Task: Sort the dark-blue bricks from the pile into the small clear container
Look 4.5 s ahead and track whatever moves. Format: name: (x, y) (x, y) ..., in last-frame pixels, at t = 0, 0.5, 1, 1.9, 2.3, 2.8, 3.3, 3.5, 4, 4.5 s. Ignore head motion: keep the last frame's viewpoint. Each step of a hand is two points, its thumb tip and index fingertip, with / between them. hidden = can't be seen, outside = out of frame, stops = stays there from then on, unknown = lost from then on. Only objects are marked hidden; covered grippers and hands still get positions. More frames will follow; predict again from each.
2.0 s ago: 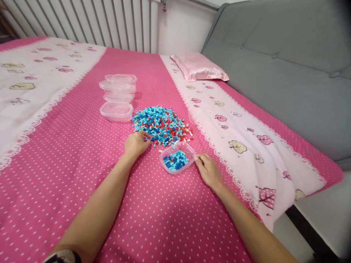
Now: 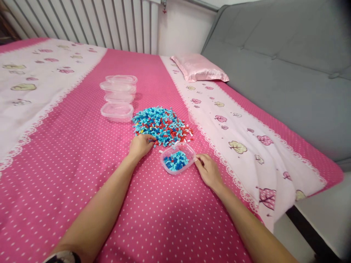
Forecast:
handful of dark-blue bricks: (142, 137) (142, 137) (143, 137) (145, 136) (146, 135) (155, 139) (178, 165) stops
left hand: (153, 142)/(155, 140) (154, 139)/(155, 138) (147, 131)/(146, 131) (157, 140)/(157, 137) (155, 132)/(154, 135) (153, 132)/(159, 129) (171, 132)/(188, 139) (158, 122)/(179, 131) (153, 135)/(154, 130) (167, 147)/(171, 142)

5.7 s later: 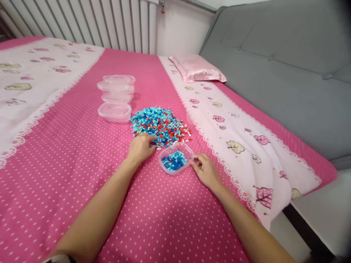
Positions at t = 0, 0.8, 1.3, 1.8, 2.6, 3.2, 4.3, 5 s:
small clear plastic container: (176, 159) (176, 159) (176, 159) (176, 159) (176, 159) (176, 159) (176, 159) (187, 158)
left hand: (155, 145)/(157, 139) (159, 137)/(157, 137) (159, 140)/(158, 138) (154, 127)/(155, 134) (144, 126)/(142, 161) (144, 127)/(142, 161) (166, 154)/(162, 162) (171, 139)/(176, 138)
right hand: (192, 162)/(191, 159) (192, 162)/(191, 159) (192, 161)/(191, 159) (199, 141)/(195, 139) (185, 129)/(169, 159) (183, 129)/(170, 160) (208, 148)/(203, 159) (206, 156)/(203, 157)

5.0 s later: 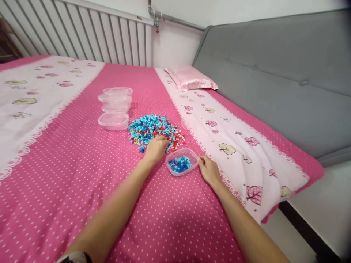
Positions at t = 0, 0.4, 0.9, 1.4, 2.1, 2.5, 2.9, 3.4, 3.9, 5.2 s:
handful of dark-blue bricks: hidden hidden hidden hidden hidden hidden hidden (133, 145) (142, 151) hidden
left hand: (166, 144)/(171, 143) (168, 147)/(170, 147) (163, 147)/(165, 146) (155, 146)/(154, 143) (141, 142)/(144, 140) (154, 155)/(154, 153) (155, 150)/(151, 149) (136, 140)/(137, 139) (145, 154)/(145, 153) (154, 152)/(152, 151)

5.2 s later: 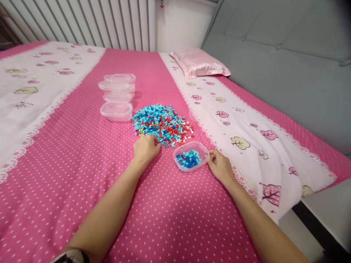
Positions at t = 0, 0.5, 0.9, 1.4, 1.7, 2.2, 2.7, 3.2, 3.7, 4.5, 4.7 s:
left hand: (160, 144)/(157, 144) (158, 142)/(159, 140) (160, 143)/(162, 141) (156, 144)/(157, 142) (158, 143)/(159, 143) (150, 132)/(156, 133) (162, 142)/(163, 139) (164, 145)/(163, 143) (155, 131)/(152, 133) (164, 140)/(168, 136) (161, 141)/(164, 139)

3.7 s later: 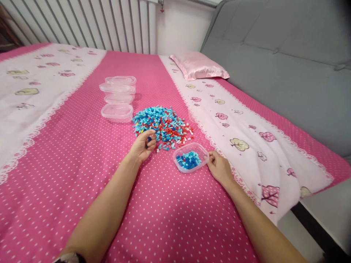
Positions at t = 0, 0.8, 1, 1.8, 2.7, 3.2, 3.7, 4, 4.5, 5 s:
left hand: (156, 132)/(152, 135) (164, 141)/(168, 138) (161, 142)/(165, 141) (159, 143)/(162, 140) (161, 146)/(162, 141) (165, 135)/(163, 135) (162, 133)/(163, 136) (164, 145)/(164, 143) (162, 141)/(163, 141) (149, 133)/(153, 132)

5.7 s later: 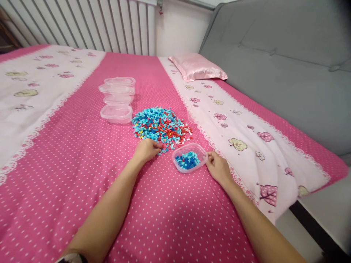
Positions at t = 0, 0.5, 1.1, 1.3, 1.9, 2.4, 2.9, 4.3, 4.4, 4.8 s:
handful of dark-blue bricks: hidden hidden (150, 144) (155, 145) (175, 158) (175, 162) stops
left hand: (160, 151)/(163, 150) (161, 143)/(158, 146) (152, 135)/(156, 133) (153, 135)/(161, 133) (173, 136)/(188, 137) (151, 131)/(151, 131) (155, 153)/(159, 153) (151, 130)/(146, 120) (155, 132)/(152, 121) (165, 141)/(168, 137)
right hand: (206, 158)/(205, 157) (206, 158)/(205, 157) (203, 160)/(201, 159) (201, 162)/(202, 163) (199, 163)/(204, 168) (199, 163)/(200, 166) (199, 162)/(197, 163) (199, 162)/(199, 165) stops

